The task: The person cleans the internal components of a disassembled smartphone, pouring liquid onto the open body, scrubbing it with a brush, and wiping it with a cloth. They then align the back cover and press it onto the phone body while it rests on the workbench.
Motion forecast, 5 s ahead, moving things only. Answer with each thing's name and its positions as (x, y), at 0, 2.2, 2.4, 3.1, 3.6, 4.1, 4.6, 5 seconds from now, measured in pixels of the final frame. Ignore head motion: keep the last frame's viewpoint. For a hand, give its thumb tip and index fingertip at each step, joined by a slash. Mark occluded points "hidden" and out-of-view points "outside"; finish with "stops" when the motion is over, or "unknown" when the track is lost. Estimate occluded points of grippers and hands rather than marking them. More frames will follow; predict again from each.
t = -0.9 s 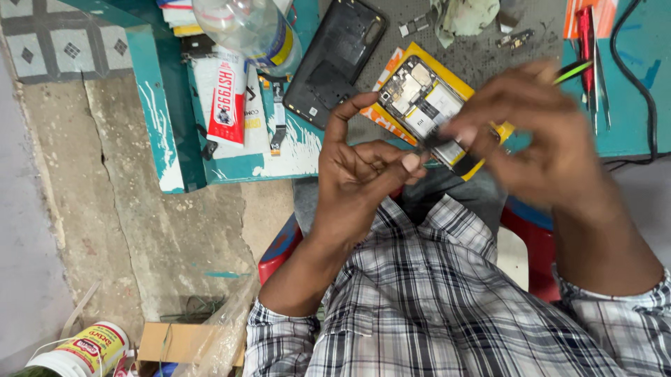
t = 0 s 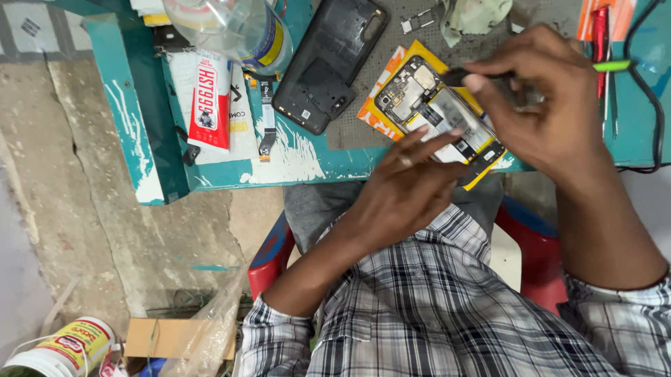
green and black toothbrush: (535, 71) (594, 156) (594, 156) (594, 156) (594, 156) (594, 156) (616, 180) (528, 254)
dark brown bottle: hidden hidden hidden (598, 130) (644, 49) outside stops
tiny phone component: hidden (455, 202) (465, 205) (471, 214) (442, 204) (430, 185) (438, 169) (446, 179)
left hand: (446, 183)/(456, 167) (452, 218)/(448, 193) (458, 222)/(454, 201) (466, 230)/(459, 209) (438, 219)/(435, 197) (427, 197)/(425, 175) (436, 183)/(433, 161) (449, 191)/(434, 150)

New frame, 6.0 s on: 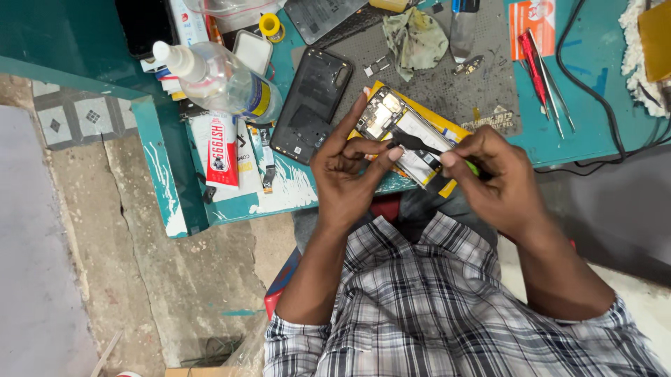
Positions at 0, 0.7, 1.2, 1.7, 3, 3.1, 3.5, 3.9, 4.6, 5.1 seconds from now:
opened smartphone body: (409, 140) (409, 140) (411, 124) (454, 93) (370, 173) (372, 177) (363, 174) (363, 173) (371, 167) (371, 170)
green and black toothbrush: (451, 158) (494, 89) (493, 100) stops
stained cleaning cloth: (415, 41) (415, 41) (415, 41) (415, 41) (376, 184) (382, 179) (371, 182) (372, 178) (378, 172) (378, 178)
metal tweezers: (554, 88) (554, 88) (554, 88) (554, 88) (554, 88) (554, 88) (538, 70) (557, 62) (458, 178) (394, 180)
tiny phone component: (392, 145) (364, 132) (361, 125) hidden hidden hidden hidden hidden hidden hidden
left hand: (398, 155)/(360, 101) (362, 140)/(357, 132) (359, 134)/(353, 122) (382, 125)/(379, 105) (372, 176)/(373, 154) (383, 168)/(382, 164) (373, 168)/(373, 165) (370, 166)/(370, 162) (370, 165)/(377, 164) (364, 173)/(371, 170)
right hand: (448, 161)/(459, 159) (475, 98)/(487, 91) (409, 160)/(438, 125) (443, 137)/(494, 107) (396, 170)/(399, 157) (437, 152)/(435, 138) (547, 109)/(564, 96) (578, 93)/(580, 79) (454, 184)/(460, 161) (409, 196)/(408, 176)

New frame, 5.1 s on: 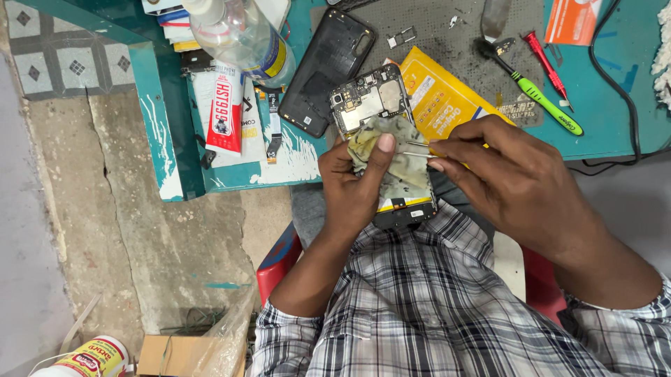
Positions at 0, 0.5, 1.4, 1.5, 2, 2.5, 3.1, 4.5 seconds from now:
opened smartphone body: (383, 147) (383, 145) (384, 149) (386, 151) (334, 152) (365, 148) (380, 154) (382, 155)
stained cleaning cloth: (390, 155) (389, 150) (397, 156) (397, 156) (437, 94) (418, 130) (416, 129) (430, 152)
metal tweezers: (425, 150) (428, 146) (428, 148) (428, 148) (478, 107) (420, 145) (420, 139) hidden
left hand: (388, 142)/(394, 141) (397, 141)/(396, 130) (399, 153)/(394, 145) (401, 153)/(395, 149) (345, 139)/(316, 121) (397, 155)/(392, 123) (391, 145)/(393, 133) (406, 163)/(401, 150)
right hand: (437, 170)/(440, 147) (444, 164)/(445, 140) (454, 179)/(446, 144) (459, 176)/(447, 145) (487, 110)/(474, 106) (439, 153)/(424, 139) (433, 157)/(426, 141) (434, 168)/(422, 154)

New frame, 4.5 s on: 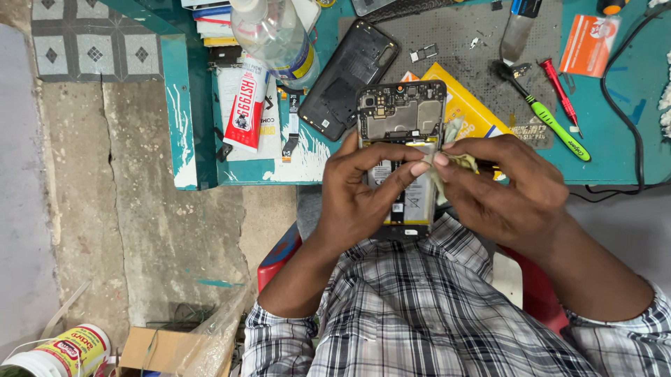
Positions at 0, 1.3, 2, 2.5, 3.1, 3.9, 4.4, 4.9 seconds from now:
opened smartphone body: (401, 159) (408, 149) (393, 174) (389, 183) (389, 161) (410, 228) (365, 169) (381, 177)
stained cleaning cloth: (449, 159) (431, 157) (467, 114) (503, 114) (469, 173) (594, 30) (604, 48) (604, 48)
left hand: (423, 169)/(420, 156) (405, 168)/(397, 130) (388, 191)/(410, 164) (412, 202)/(433, 170) (411, 183)/(433, 150) (412, 242)/(415, 221) (373, 161)/(364, 135) (388, 168)/(385, 141)
right hand: (450, 176)/(441, 161) (446, 161)/(440, 131) (449, 170)/(452, 173) (472, 175)/(476, 181) (463, 170)/(466, 157) (553, 67)/(558, 55) (421, 101)/(409, 88) (439, 77)/(438, 68)

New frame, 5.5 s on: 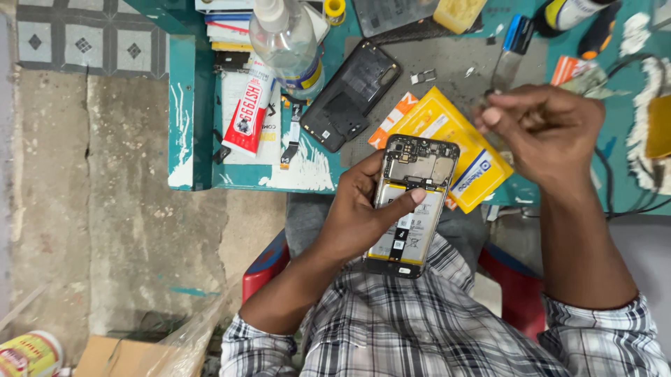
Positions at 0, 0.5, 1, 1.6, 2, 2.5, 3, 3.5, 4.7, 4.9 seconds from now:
opened smartphone body: (411, 206) (427, 223) (423, 228) (425, 219) (418, 185) (434, 182) (436, 181) (439, 181) (437, 185) (437, 192)
tiny phone component: (488, 99) (434, 204) (435, 215) hidden hidden hidden hidden hidden hidden hidden
left hand: (420, 193)/(421, 165) (433, 196)/(444, 175) (439, 197)/(434, 181) (438, 177)/(431, 166) (411, 141)/(400, 145) (417, 143)/(413, 124) (411, 144)/(411, 123) (413, 143)/(409, 128) (397, 142)/(403, 140) (394, 157)/(401, 153)
right hand: (490, 107)/(495, 99) (474, 189)/(453, 175) (458, 197)/(450, 172) (450, 171)/(450, 158) (429, 207)/(454, 141) (451, 208)/(466, 152) (455, 206)/(468, 152) (457, 208)/(473, 151) (453, 210)/(459, 157) (453, 208)/(454, 161)

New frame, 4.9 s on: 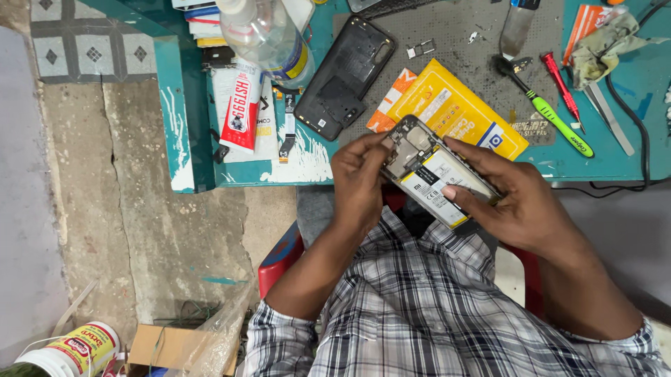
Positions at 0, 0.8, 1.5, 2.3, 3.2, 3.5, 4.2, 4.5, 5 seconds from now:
opened smartphone body: (438, 175) (446, 149) (447, 114) (439, 123) (435, 117) stops
yellow display packet: (467, 113) (467, 113) (457, 112) (439, 128) (435, 121) stops
orange and white Mercury packet: (394, 105) (394, 105) (422, 141) (428, 95) (392, 92) stops
left hand: (388, 143)/(395, 138) (402, 133)/(404, 115) (413, 148)/(386, 87) (388, 158)/(397, 68) (390, 151)/(378, 83) (366, 160)/(357, 135) (357, 163)/(352, 144) stops
right hand: (451, 194)/(448, 143) (442, 193)/(467, 116) (450, 169)/(500, 105) (440, 163)/(470, 75) (420, 149)/(428, 108) (398, 146)/(400, 115) (384, 146)/(388, 127) (386, 156)/(387, 129) (390, 149)/(401, 120)

